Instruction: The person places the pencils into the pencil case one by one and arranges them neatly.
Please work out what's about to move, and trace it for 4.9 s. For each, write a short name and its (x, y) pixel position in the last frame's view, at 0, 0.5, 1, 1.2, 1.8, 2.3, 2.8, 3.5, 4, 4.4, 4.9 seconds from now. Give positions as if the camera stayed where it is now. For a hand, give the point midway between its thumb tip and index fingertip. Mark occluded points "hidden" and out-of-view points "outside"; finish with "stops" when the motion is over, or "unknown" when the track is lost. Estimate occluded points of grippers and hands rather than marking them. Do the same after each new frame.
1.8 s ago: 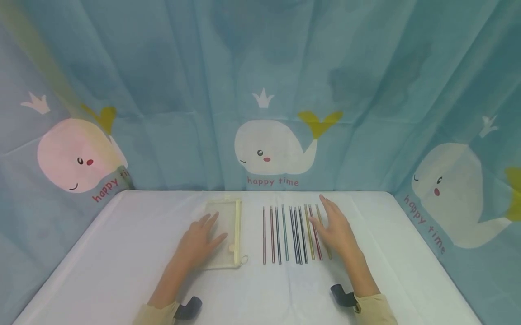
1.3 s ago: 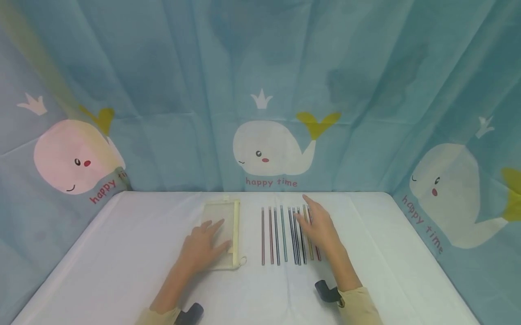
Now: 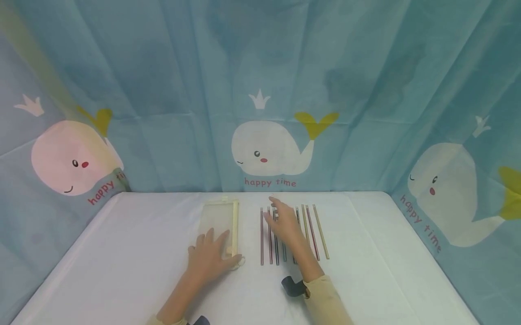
right hand: (262, 205) (254, 210) (251, 216) (251, 217) (251, 224) (253, 226) (254, 226) (255, 223) (255, 220) (254, 221) (251, 222)

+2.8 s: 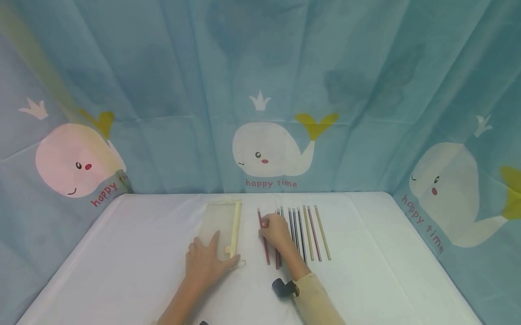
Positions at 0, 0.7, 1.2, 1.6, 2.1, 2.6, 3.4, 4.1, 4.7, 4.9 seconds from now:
red striped pencil: (264, 237) (264, 235) (264, 234) (262, 233) (259, 234) (256, 235) (248, 236) (241, 237) (237, 236) (235, 236)
right hand: (256, 227) (256, 224) (257, 221) (255, 222) (252, 223) (248, 223) (241, 225) (234, 223) stops

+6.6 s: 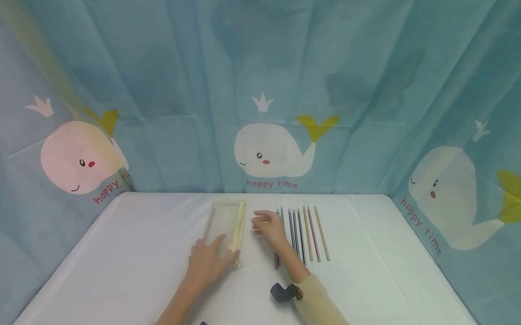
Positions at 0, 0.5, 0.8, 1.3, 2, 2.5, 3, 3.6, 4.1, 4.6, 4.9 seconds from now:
red striped pencil: (275, 241) (275, 241) (275, 241) (275, 241) (272, 241) (270, 241) (266, 241) (263, 241) stops
right hand: (248, 218) (256, 217) (260, 217) (264, 217) (262, 221) (260, 224) (258, 228) stops

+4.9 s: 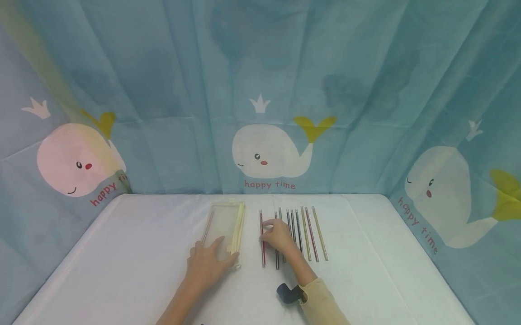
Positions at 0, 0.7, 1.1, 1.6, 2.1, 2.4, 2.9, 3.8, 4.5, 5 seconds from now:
red striped pencil: (262, 238) (259, 236) (257, 238) (251, 239) (245, 238) (242, 237) (238, 237) hidden (208, 234) (208, 234)
right hand: (256, 233) (253, 230) (250, 231) (245, 232) (239, 230) (235, 228) (231, 228) (228, 230) (235, 229) (245, 228)

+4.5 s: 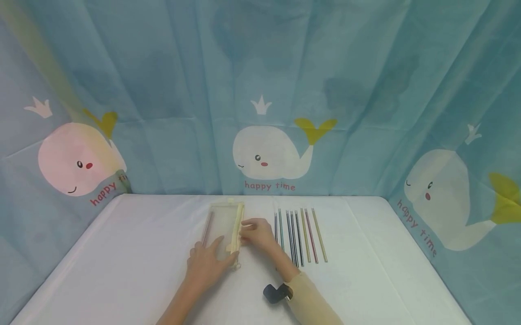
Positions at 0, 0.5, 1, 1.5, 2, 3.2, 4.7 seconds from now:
right hand: (235, 230) (245, 229) (251, 227) (255, 225) (263, 221) (261, 227) (261, 231)

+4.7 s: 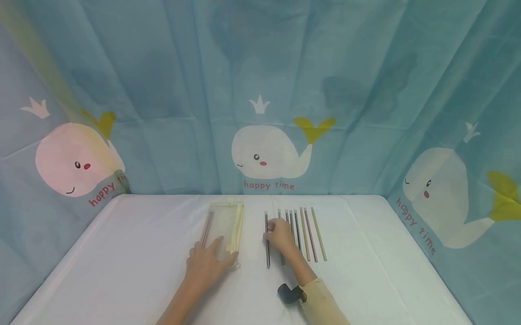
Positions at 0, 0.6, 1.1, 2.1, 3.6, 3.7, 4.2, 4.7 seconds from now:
dark blue striped pencil: (267, 240) (268, 238) (265, 238) (250, 240) (234, 238) (233, 238) (227, 237) (210, 236)
right hand: (260, 230) (261, 228) (258, 228) (243, 231) (229, 226) stops

